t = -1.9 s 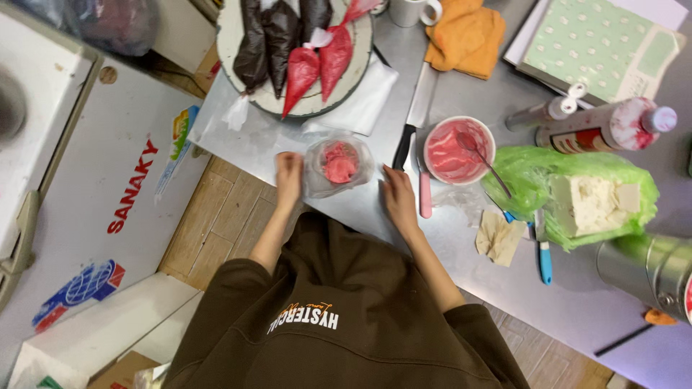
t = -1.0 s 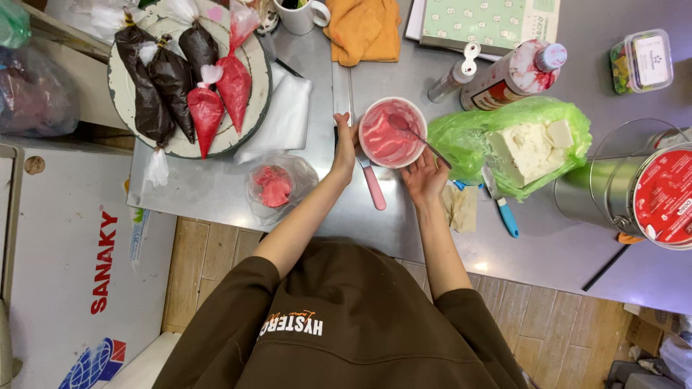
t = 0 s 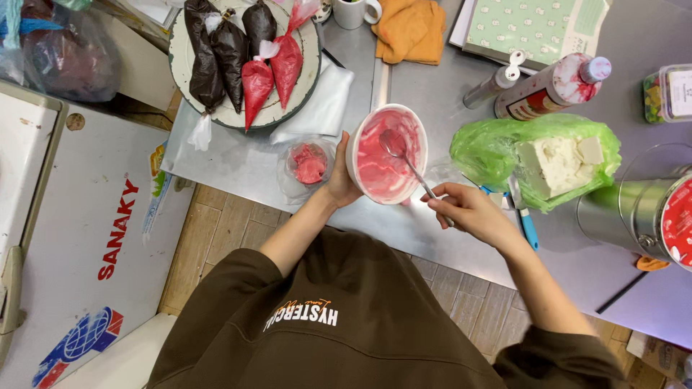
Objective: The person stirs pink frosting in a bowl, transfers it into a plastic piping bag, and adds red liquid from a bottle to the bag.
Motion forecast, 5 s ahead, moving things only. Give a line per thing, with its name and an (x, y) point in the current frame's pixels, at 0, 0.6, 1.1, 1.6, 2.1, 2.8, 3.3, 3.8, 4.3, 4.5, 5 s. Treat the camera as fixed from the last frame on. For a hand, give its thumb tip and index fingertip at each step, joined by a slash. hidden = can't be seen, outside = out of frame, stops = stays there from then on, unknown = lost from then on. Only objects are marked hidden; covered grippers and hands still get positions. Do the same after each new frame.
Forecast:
white bowl of pink frosting: (388, 153) (377, 141) (372, 131) (366, 135) (225, 183) (183, 206) (168, 211) (237, 199) (262, 188) (246, 177) (214, 191)
metal spoon: (414, 173) (423, 122) (408, 182) (421, 181) (461, 182) (343, 182) (345, 178) (293, 179) (281, 184) (274, 206) (237, 226)
left hand: (341, 130)/(390, 129) (319, 124)/(380, 115) (355, 170)/(343, 98) (366, 185)/(323, 114) (192, 233)/(199, 181) (134, 246)/(159, 197) (111, 235)/(146, 187) (183, 184)/(235, 171) (214, 165)/(266, 163) (205, 180)/(243, 147) (222, 234)/(208, 163)
right hand: (437, 200)/(431, 200) (483, 136)/(451, 113) (437, 199)/(427, 200) (454, 192)/(431, 198) (459, 202)/(456, 193) (355, 200)/(353, 197) (355, 197)/(353, 194) (323, 202)/(315, 186) (327, 211)/(300, 189) (304, 227)/(299, 211) (270, 236)/(262, 232)

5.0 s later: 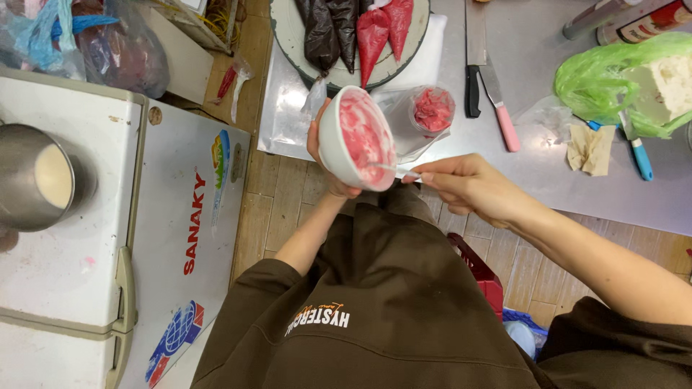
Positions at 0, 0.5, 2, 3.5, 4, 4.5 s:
white bowl of pink frosting: (358, 138) (354, 145) (367, 148) (343, 154) (343, 156) (380, 154)
metal spoon: (394, 170) (370, 184) (406, 189) (460, 107) (454, 110) (428, 147)
left hand: (369, 183)/(342, 111) (345, 159)/(381, 125) (335, 160)/(348, 129) (311, 185)/(314, 141) (293, 162)/(324, 135) (332, 128)/(379, 126)
right hand: (429, 177)/(410, 177) (418, 196)/(408, 190) (447, 191)/(443, 206) (462, 140)/(465, 132) (458, 139)/(459, 130) (467, 155)/(468, 153)

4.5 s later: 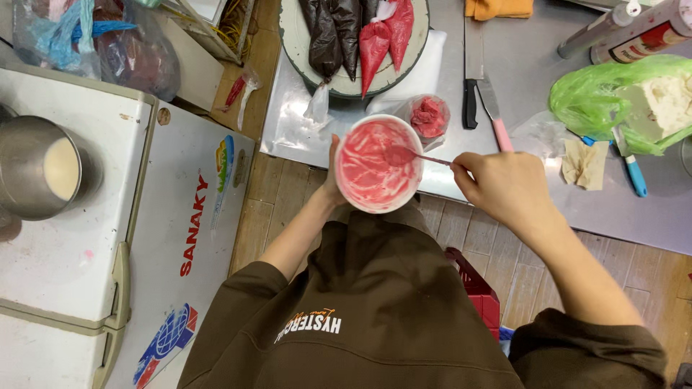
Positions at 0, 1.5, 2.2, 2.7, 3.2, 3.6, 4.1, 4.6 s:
white bowl of pink frosting: (378, 163) (389, 165) (381, 171) (377, 132) (364, 129) (361, 137) (350, 134) (342, 139)
metal spoon: (424, 158) (446, 128) (388, 132) (403, 173) (394, 168) (403, 123) (394, 133) (389, 129)
left hand: (333, 136)/(379, 136) (351, 123)/(396, 133) (349, 118)/(399, 135) (326, 117)/(370, 107) (313, 141)/(346, 111) (305, 154)/(337, 122) (296, 160)/(326, 126) (290, 160)/(324, 125)
right hand: (461, 166)/(463, 165) (490, 134)/(502, 143) (451, 117)/(438, 114) (436, 182)/(431, 190) (425, 184)/(421, 184) (435, 157)/(432, 158) (429, 162)/(424, 170) (433, 154)/(428, 159)

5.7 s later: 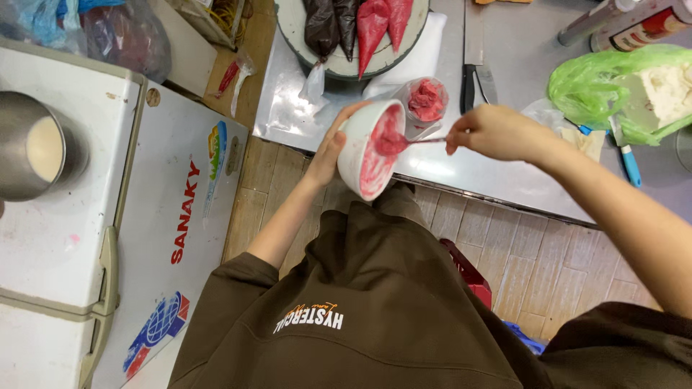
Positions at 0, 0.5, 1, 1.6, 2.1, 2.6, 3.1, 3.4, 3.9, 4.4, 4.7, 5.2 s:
white bowl of pink frosting: (372, 149) (367, 160) (334, 156) (329, 155) (331, 154) (332, 153) (330, 154) (330, 152) (338, 149) (375, 145) (372, 145) (369, 99)
metal spoon: (416, 140) (416, 132) (445, 126) (456, 106) (433, 114) (438, 119) (431, 138) (430, 145) (456, 137) (377, 126) (403, 104) (397, 145)
left hand: (336, 134)/(365, 108) (327, 119)/(379, 130) (290, 126)/(343, 127) (291, 127)/(346, 131) (293, 125)/(349, 129) (291, 125)/(349, 127) (290, 124)/(349, 125) (290, 123)/(349, 124) (294, 116)/(354, 116) (331, 94)/(392, 110) (330, 96)/(381, 112) (324, 99)/(349, 72)
right hand: (452, 140)/(450, 151) (479, 140)/(462, 134) (453, 147)/(454, 146) (453, 139)/(454, 136) (448, 136)/(445, 140) (446, 138)/(443, 141) (437, 148)/(436, 152) (437, 159)/(435, 163) (469, 168)/(466, 156) (432, 120)/(398, 114) (451, 110)/(423, 95) (427, 156)/(420, 147)

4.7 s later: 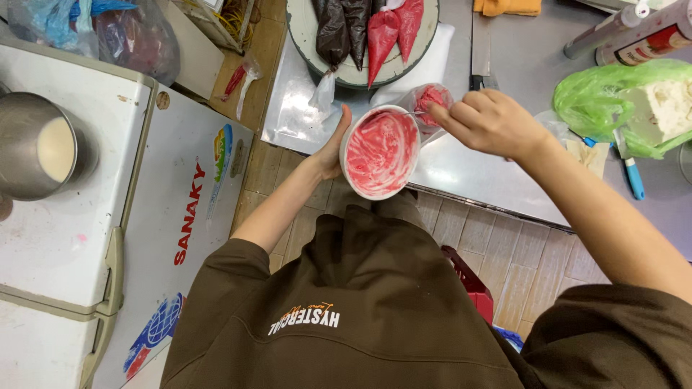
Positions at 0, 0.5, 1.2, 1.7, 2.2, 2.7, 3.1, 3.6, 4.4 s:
white bowl of pink frosting: (379, 152) (377, 107) (365, 121) (364, 124) (403, 123) (537, 88) (563, 81) (516, 62) (510, 62)
metal spoon: (411, 112) (406, 151) (396, 168) (391, 147) (460, 106) (650, 79) outside outside (562, 84)
left hand: (339, 105)/(388, 119) (333, 107)/(357, 81) (337, 149)/(352, 96) (310, 144)/(346, 112) (336, 134)/(384, 106) (489, 77)/(510, 56) (523, 39)/(565, 60) (485, 40)/(519, 49) (475, 84)/(480, 73)
right hand: (458, 119)/(432, 104) (435, 163)/(427, 154) (419, 173)/(409, 175) (432, 157)/(423, 154) (480, 138)/(474, 134) (649, 100)/(634, 104) outside (673, 110)/(652, 118) (568, 112)/(555, 115)

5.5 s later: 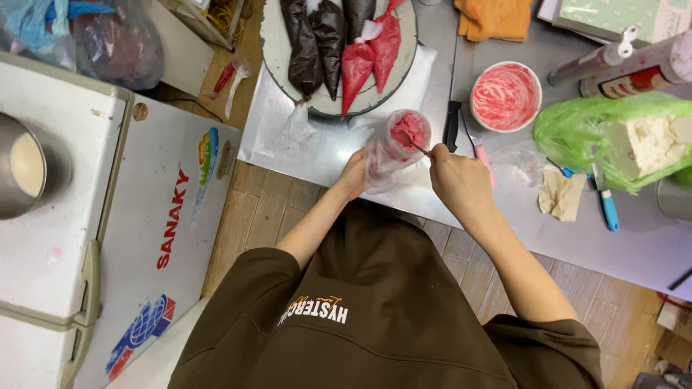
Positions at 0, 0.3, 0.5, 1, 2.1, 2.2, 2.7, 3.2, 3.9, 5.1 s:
metal spoon: (417, 146) (413, 147) (402, 152) (425, 146) (481, 109) stops
cup lined with a clear piping bag: (397, 145) (396, 143) (372, 148) (355, 157) (382, 153) (378, 153) (388, 191) (395, 174) (424, 149) (526, 164)
crumpled brown paper napkin: (560, 193) (560, 193) (560, 193) (560, 193) (560, 193) (560, 193) (560, 193) (560, 193) (575, 176) (621, 205)
left hand: (376, 155)/(386, 148) (383, 166)/(388, 152) (390, 177)/(390, 161) (375, 172)/(386, 160) (376, 173)/(359, 145) (375, 170)/(361, 145) (392, 205)/(375, 160) (402, 183)/(385, 150) (414, 157)/(411, 140) (601, 211)/(635, 197)
right hand: (433, 158)/(437, 158) (425, 155)/(430, 156) (415, 161)/(421, 160) (450, 159)/(450, 157) (426, 164)/(450, 153) (414, 166)/(438, 155) (395, 206)/(435, 174) (417, 203)/(444, 165) (556, 179)/(563, 190) (647, 220)/(585, 213)

